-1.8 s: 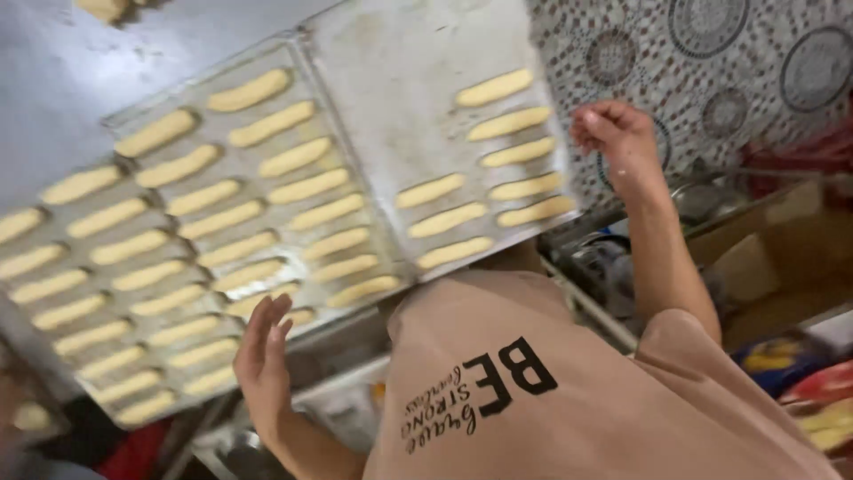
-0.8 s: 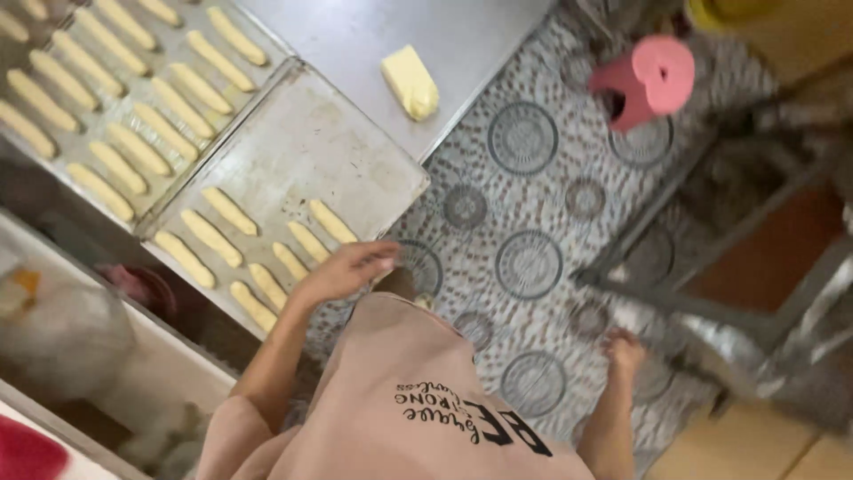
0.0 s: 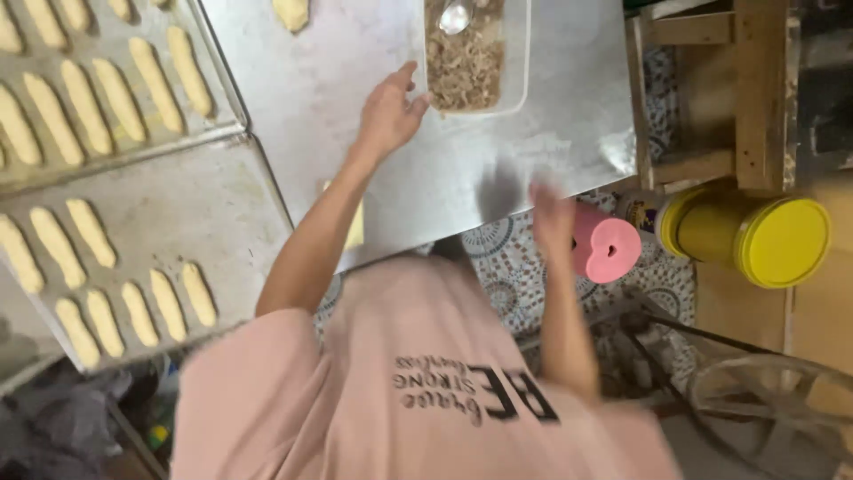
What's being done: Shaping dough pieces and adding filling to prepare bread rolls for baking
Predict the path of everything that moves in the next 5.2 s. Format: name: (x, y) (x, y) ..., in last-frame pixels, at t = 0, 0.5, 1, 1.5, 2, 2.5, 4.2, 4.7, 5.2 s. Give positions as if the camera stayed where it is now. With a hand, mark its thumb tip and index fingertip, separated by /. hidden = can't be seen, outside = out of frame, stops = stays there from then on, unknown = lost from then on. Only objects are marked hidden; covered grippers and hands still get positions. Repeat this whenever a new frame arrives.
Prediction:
clear plastic tub of brown filling: (472, 47) (417, 101) (403, 146) stops
metal spoon: (460, 13) (460, 13) (460, 13) (460, 13) (460, 13) (460, 13) hidden (382, 182) (387, 179)
pale yellow dough piece: (291, 13) (291, 13) (291, 13) outside (305, 226) (332, 262) (428, 222) (436, 220) (435, 217)
left hand: (424, 94)/(411, 60) (386, 172)/(370, 149) (318, 51)/(297, 19) outside (305, 251)/(259, 236) (313, 297)/(311, 247) (429, 228)/(431, 220) (435, 223)/(437, 217) (435, 220)/(437, 212)
right hand: (532, 199)/(531, 182) (487, 75)/(476, 70) unknown

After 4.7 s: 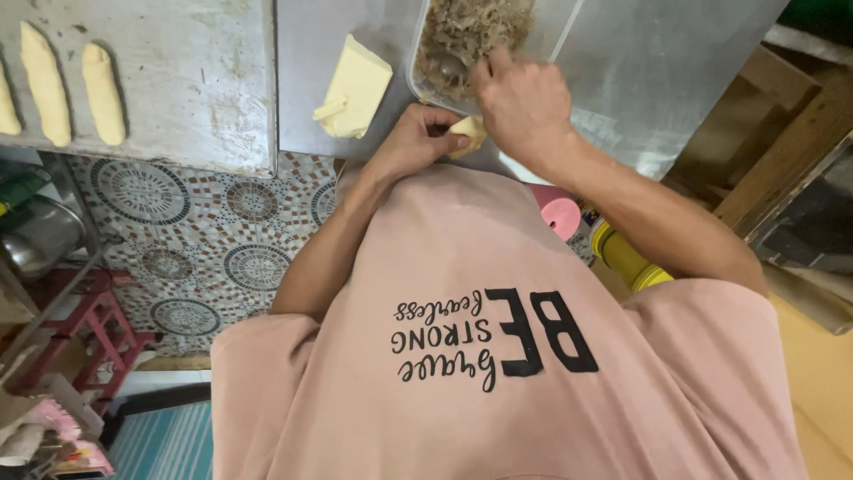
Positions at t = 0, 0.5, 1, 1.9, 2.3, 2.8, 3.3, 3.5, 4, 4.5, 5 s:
metal spoon: (461, 69) (460, 63) (477, 89) (471, 72) (454, 90) (518, 72) (519, 85) (486, 83) stops
pale yellow dough piece: (467, 135) (469, 133) (474, 145) (457, 148) (450, 157) (463, 67) (449, 71) (467, 103) (378, 176) (323, 226) (342, 252)
left hand: (467, 140)/(472, 134) (470, 138)/(476, 130) (475, 149)/(475, 147) (459, 149)/(463, 146) (448, 157)/(448, 158) (428, 57)/(451, 52) (425, 70)/(437, 51) (443, 113)/(456, 82) (378, 169)/(383, 139) (317, 206)/(331, 170) (345, 259)/(359, 224)
right hand: (491, 87)/(493, 84) (501, 80)/(494, 67) (511, 100)/(506, 100) (513, 89)/(508, 85) (490, 102)/(486, 100) (550, 98)/(551, 106) (553, 120)/(548, 121) (522, 113)/(527, 79) (403, 161)/(409, 148) (316, 253)/(328, 217) (345, 259)/(361, 242)

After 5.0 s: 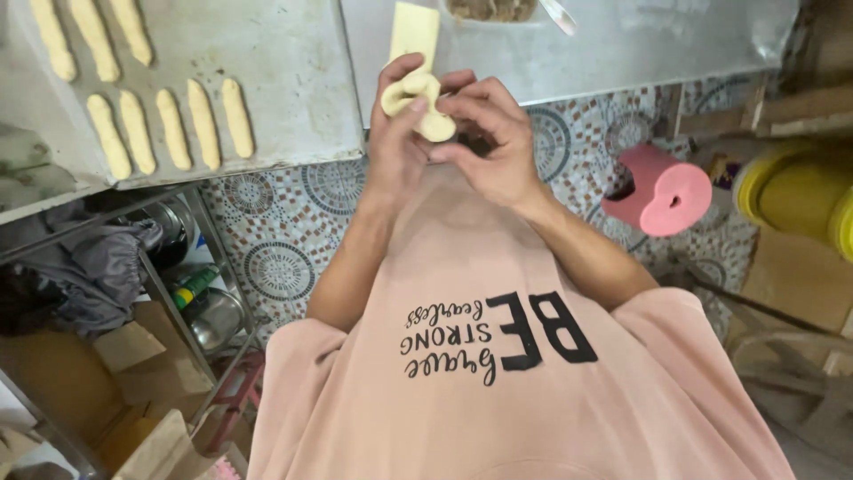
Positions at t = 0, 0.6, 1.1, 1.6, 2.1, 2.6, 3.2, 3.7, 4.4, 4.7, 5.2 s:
pale yellow dough piece: (420, 105) (541, 100) (573, 87) (590, 81) outside outside hidden hidden hidden hidden hidden
pale yellow dough piece: hidden hidden hidden hidden hidden outside outside outside (326, 41) (352, 53) outside
left hand: (423, 101)/(430, 72) (542, 156)/(588, 61) (634, 79)/(660, 33) (455, 154)/(432, 110) (375, 83)/(358, 43) outside outside outside (324, 39)/(332, 19) (363, 67)/(351, 48) (304, 5)/outside
right hand: (429, 143)/(438, 109) (546, 107)/(552, 99) (790, 48)/(794, 37) (586, 5)/outside outside outside outside outside (332, 64)/outside (355, 56)/(360, 33) outside

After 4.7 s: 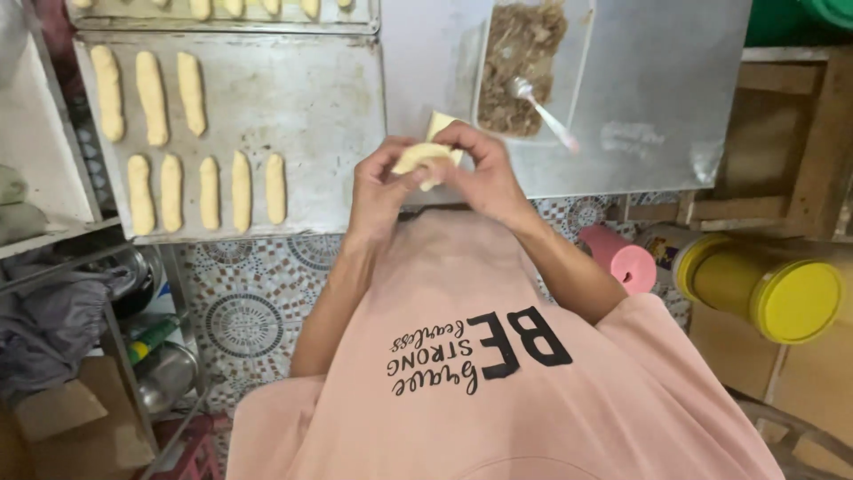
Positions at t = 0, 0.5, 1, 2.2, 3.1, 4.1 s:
metal spoon: (544, 113) (544, 113) (544, 113) (544, 113) hidden (503, 126)
pale yellow dough piece: (425, 161) (380, 109) (404, 80) (483, 167) (521, 162) (524, 156)
left hand: (429, 171)/(420, 155) (383, 117)/(370, 101) (404, 92)/(395, 83) (496, 191)/(485, 153) (522, 167)/(520, 163) (527, 151)/(525, 154)
right hand: (427, 164)/(433, 148) outside outside (480, 156)/(484, 153) (595, 62)/(577, 53) (548, 128)/(551, 134)

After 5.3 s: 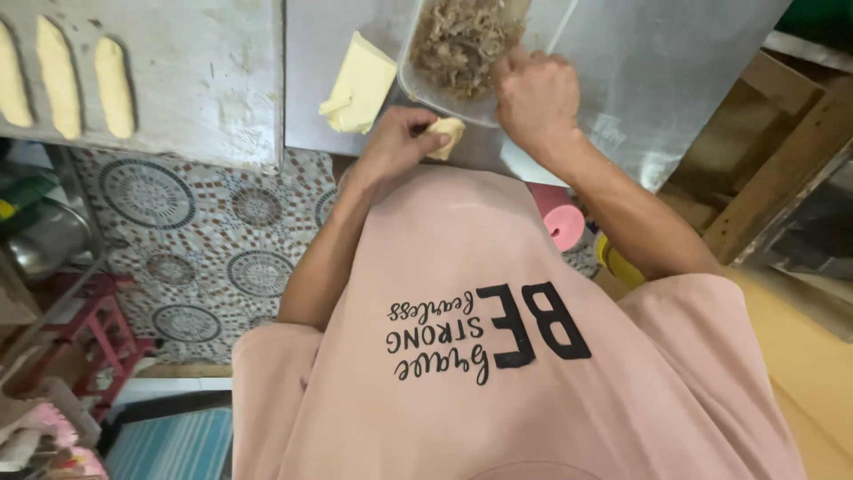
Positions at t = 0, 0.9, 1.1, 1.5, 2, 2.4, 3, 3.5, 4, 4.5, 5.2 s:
metal spoon: hidden (444, 76) (468, 77) (488, 87) (480, 65) (495, 81) stops
pale yellow dough piece: (445, 136) (439, 141) (412, 142) (477, 93) (441, 131) (318, 198) (283, 187) (263, 191) (223, 285) (464, 293) (524, 211)
left hand: (446, 138)/(437, 144) (452, 130)/(416, 139) (416, 126)/(420, 119) (438, 65)/(461, 73) (405, 122)/(416, 93) (323, 179)/(327, 153) (301, 164)/(300, 127) (272, 202)/(218, 106) (244, 216)/(275, 195) (462, 236)/(482, 225) (590, 165)/(610, 122)
right hand: (511, 89)/(510, 79) (504, 105)/(496, 105) (500, 91)/(499, 96) (529, 120)/(523, 105) (521, 121)/(510, 86) (356, 156)/(353, 142) (331, 159)/(324, 137) (302, 151)/(309, 133) (252, 240)/(273, 221) (452, 241)/(476, 209) (634, 243)/(635, 236)

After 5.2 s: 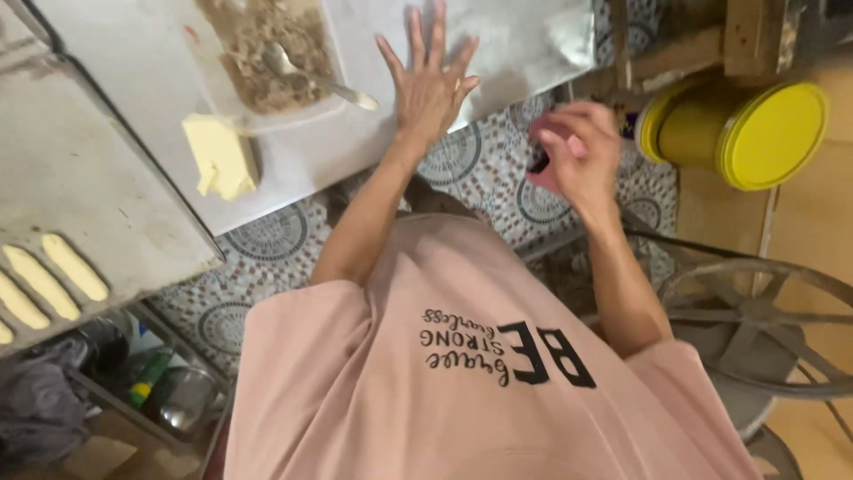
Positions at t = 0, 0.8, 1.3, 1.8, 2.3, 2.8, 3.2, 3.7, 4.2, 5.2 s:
pale yellow dough piece: (363, 165) (429, 94) outside outside outside hidden hidden hidden hidden hidden
pale yellow dough piece: hidden hidden outside outside outside (80, 282) (101, 281) (108, 179) (181, 162) (268, 133)
left hand: (487, 81)/(474, 29) (226, 254)/(192, 232) (130, 215)/(105, 191) (194, 200)/(184, 190) (100, 161)/(102, 135) (181, 227)/(165, 217) (165, 239)/(160, 226) (187, 182)/(173, 155) (205, 165)/(231, 135) (322, 141)/(328, 132)
right hand: (544, 125)/(545, 117) (444, 89)/(447, 65) outside unknown

